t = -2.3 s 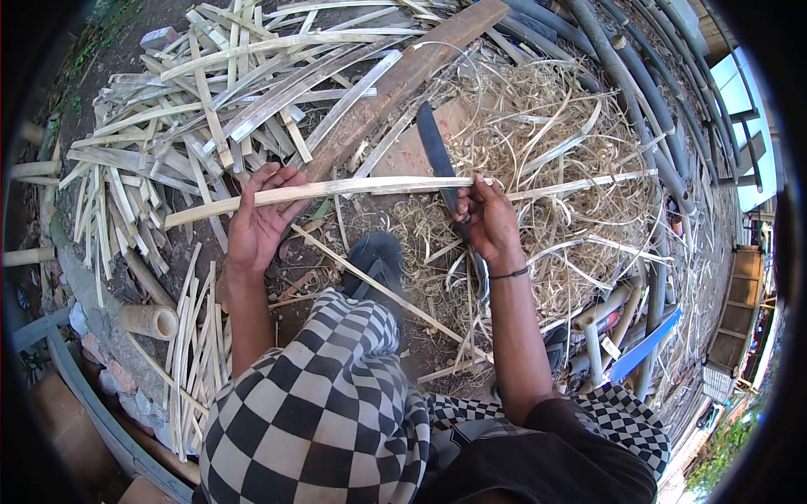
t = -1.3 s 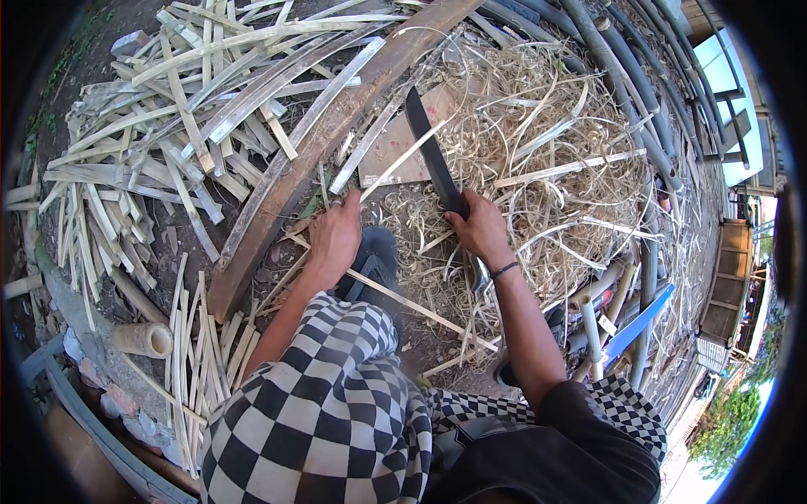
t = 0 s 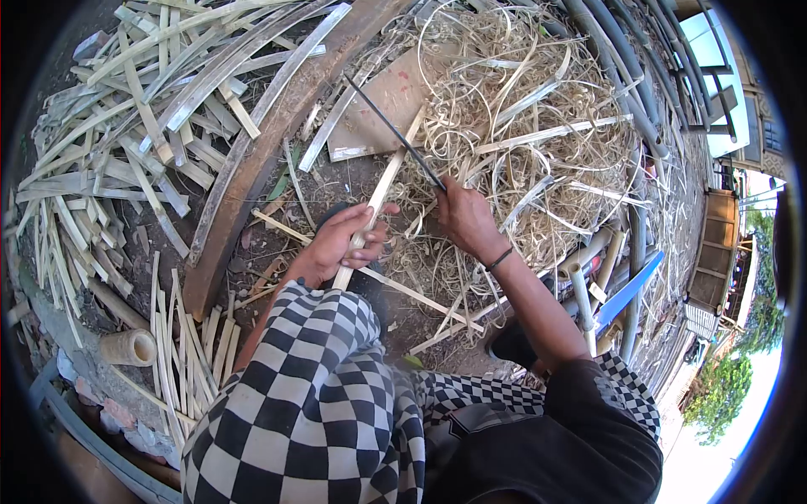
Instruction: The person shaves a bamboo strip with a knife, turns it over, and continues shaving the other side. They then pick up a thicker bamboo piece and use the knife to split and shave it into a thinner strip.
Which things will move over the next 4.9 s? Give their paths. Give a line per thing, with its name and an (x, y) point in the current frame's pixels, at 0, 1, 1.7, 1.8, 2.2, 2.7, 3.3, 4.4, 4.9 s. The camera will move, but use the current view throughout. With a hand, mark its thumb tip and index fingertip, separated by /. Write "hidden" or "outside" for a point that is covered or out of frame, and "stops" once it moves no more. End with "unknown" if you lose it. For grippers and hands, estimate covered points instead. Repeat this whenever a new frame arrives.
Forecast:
long dark-bladed knife: (406, 144) (379, 152) (390, 148) (381, 158) (373, 158) (376, 155) (381, 156) (376, 166) (383, 145)
left hand: (374, 208)/(393, 211) (383, 217)/(378, 213) (386, 216)/(380, 212) (384, 216)/(378, 216) (379, 210)/(387, 228) (380, 211)/(378, 227) stops

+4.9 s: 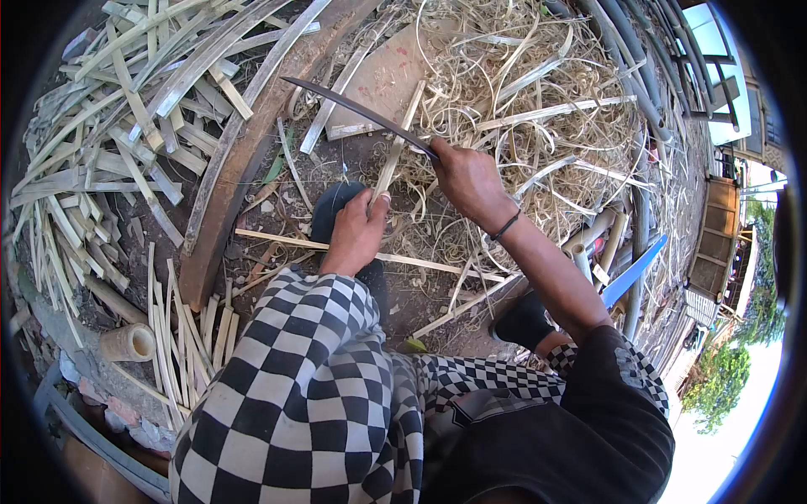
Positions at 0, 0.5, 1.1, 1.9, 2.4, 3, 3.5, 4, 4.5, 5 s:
long dark-bladed knife: (381, 122) (384, 139) (383, 140) (386, 136) (378, 163) (385, 126) (393, 140) (423, 91) (372, 133) (366, 131)
left hand: (385, 191)/(378, 201) (386, 191)/(376, 199) (385, 195)/(376, 200) (386, 192)/(376, 200) (385, 195)/(374, 204) (386, 194)/(375, 201) (382, 193)/(374, 200) (378, 185)/(379, 207) (369, 181)/(379, 210) (368, 184)/(376, 211)
right hand: (436, 157)/(441, 149) (439, 159)/(444, 155) (441, 160)/(442, 153) (443, 155)/(447, 151) (441, 161)/(441, 155) (440, 144)/(443, 143) (444, 148)/(450, 149) (447, 132)/(455, 140) (426, 163)/(432, 158) (421, 154)/(425, 150)

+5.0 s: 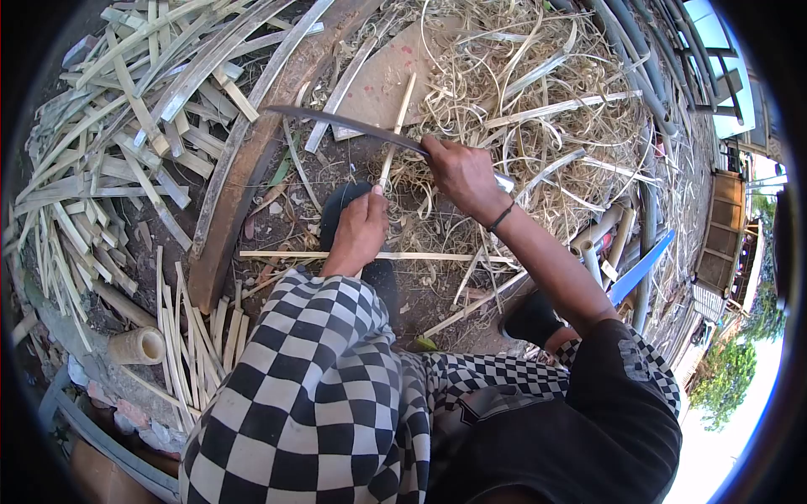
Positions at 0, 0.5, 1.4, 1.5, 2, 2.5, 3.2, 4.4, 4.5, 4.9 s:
long dark-bladed knife: (373, 131) (370, 122) (376, 121) (374, 130) (383, 132) (377, 148) (379, 136) (386, 127) (381, 122) (400, 108)
right hand: (429, 153)/(433, 149) (430, 151)/(436, 146) (430, 146)/(433, 140) (430, 145)/(434, 140) (440, 149)/(448, 148) (435, 167)/(439, 159) (437, 145)/(440, 141) (443, 140)/(440, 136) (445, 138)/(440, 133) (453, 123)/(456, 126)

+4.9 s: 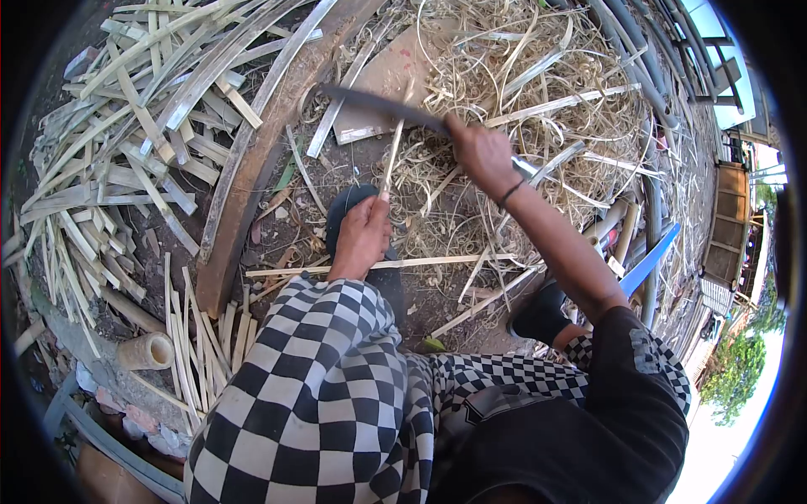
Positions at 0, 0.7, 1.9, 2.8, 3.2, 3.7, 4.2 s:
long dark-bladed knife: (401, 111) (388, 129) (387, 137) (382, 146) (380, 160) (451, 72) (380, 151)
right hand: (453, 124)/(457, 126) (438, 148)/(445, 145) (438, 166)/(449, 164) (438, 167)/(439, 160) (442, 163)/(440, 158) (478, 102)/(480, 101) (433, 172)/(437, 165)

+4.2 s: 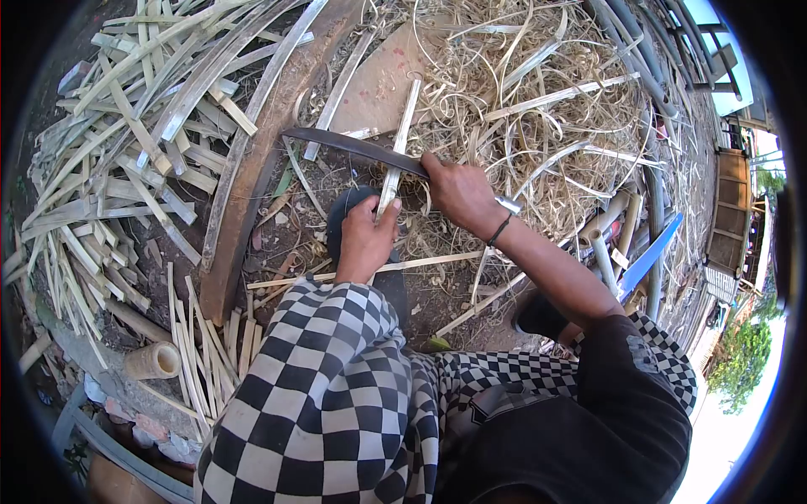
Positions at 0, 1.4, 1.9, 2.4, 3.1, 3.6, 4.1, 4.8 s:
long dark-bladed knife: (377, 152) (395, 94) (435, 48) (371, 184) (382, 146) (384, 178) (378, 126) (488, 32)
pale flat bamboo strip: (393, 171) (393, 164) (398, 160) (393, 167) (395, 166) (395, 159) stops
right hand: (432, 171)/(435, 164) (439, 116)/(446, 113) (471, 85)/(480, 87) (427, 191)/(431, 181) (436, 145)/(442, 142) (433, 162)/(438, 156) (430, 134)/(436, 133) (499, 62)/(500, 65)

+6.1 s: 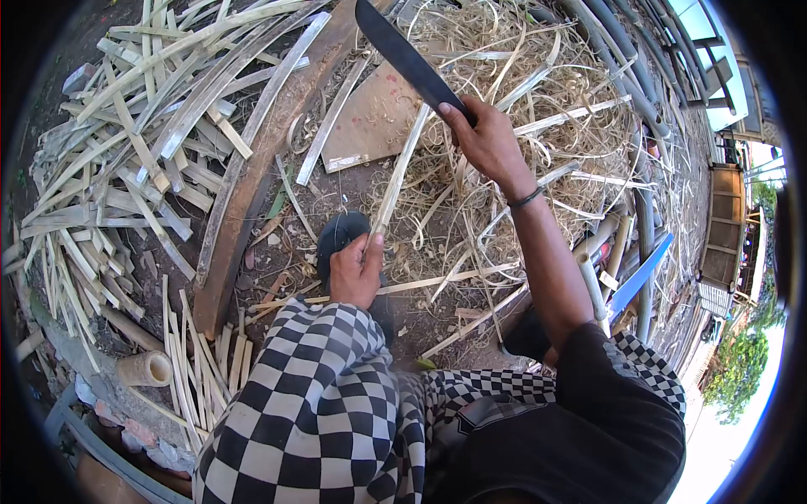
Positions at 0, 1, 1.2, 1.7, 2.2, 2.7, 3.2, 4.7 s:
long dark-bladed knife: (424, 79) (375, 135) (402, 103) (403, 124) (411, 126) (387, 180) (439, 104) (431, 118)
pale flat bamboo strip: (393, 188) (389, 184) (395, 189) (392, 186) (400, 187) (400, 187) (410, 193) (408, 191)
right hand: (444, 104)/(451, 112) (408, 154)/(414, 152) (422, 125)/(430, 131) (430, 145)/(437, 148) (435, 150)/(443, 157) (422, 187)/(433, 189) (461, 127)/(471, 133) (445, 146)/(450, 163)

